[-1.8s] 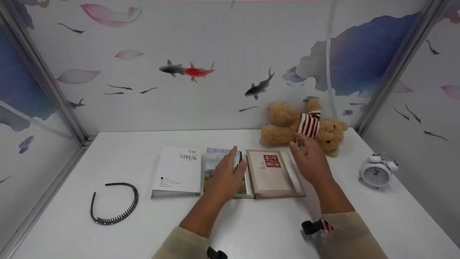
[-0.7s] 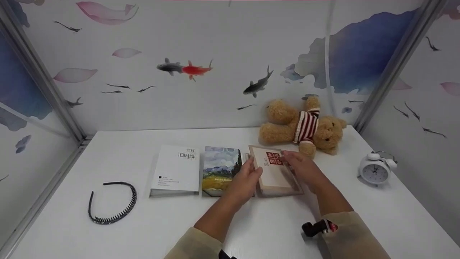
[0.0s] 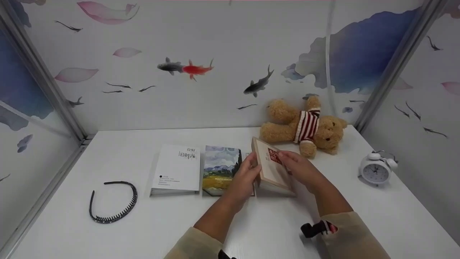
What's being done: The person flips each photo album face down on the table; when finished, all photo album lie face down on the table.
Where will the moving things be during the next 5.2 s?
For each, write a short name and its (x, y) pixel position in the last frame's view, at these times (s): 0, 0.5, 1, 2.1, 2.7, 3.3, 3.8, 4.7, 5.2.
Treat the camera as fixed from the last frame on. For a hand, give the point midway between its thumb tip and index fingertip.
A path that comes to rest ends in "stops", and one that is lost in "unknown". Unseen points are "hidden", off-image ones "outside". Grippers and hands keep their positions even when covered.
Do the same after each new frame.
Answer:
beige photo album with red characters: (273, 168) (273, 166) (278, 160) (296, 161) (292, 166) (287, 169) stops
left hand: (261, 157) (263, 156) (271, 152) (273, 162) (279, 168) unknown
right hand: (280, 153) (279, 152) (286, 139) (303, 142) (303, 147) (301, 156) (299, 162) (282, 146) (252, 145)

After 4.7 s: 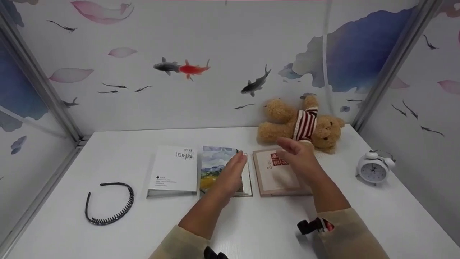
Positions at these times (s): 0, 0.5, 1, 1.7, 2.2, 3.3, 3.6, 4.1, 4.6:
left hand: (247, 154) (211, 147) (200, 153) (207, 157) (208, 152) (216, 156) (216, 156) (218, 160) (221, 165)
right hand: (280, 146) (250, 145) (240, 149) (236, 158) (231, 157) (228, 151) (230, 150) (234, 149) (238, 150)

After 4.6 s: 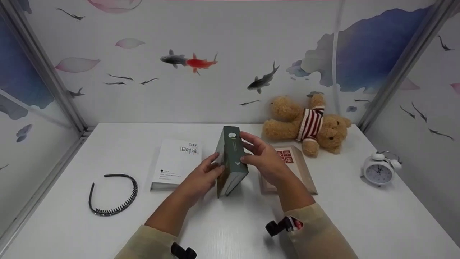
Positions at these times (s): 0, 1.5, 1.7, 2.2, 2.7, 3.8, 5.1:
left hand: (226, 160) (223, 162) (222, 162) (190, 146) (156, 153) (163, 168) (174, 155)
right hand: (243, 147) (246, 152) (244, 152) (226, 149) (201, 156) (192, 166) (186, 153)

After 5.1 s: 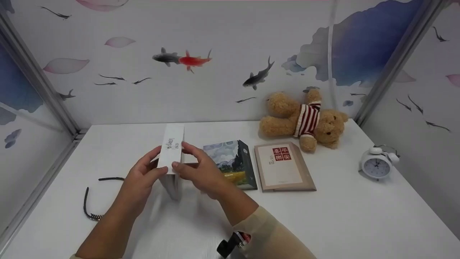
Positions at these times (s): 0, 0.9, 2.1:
left hand: (169, 156) (175, 163) (172, 169)

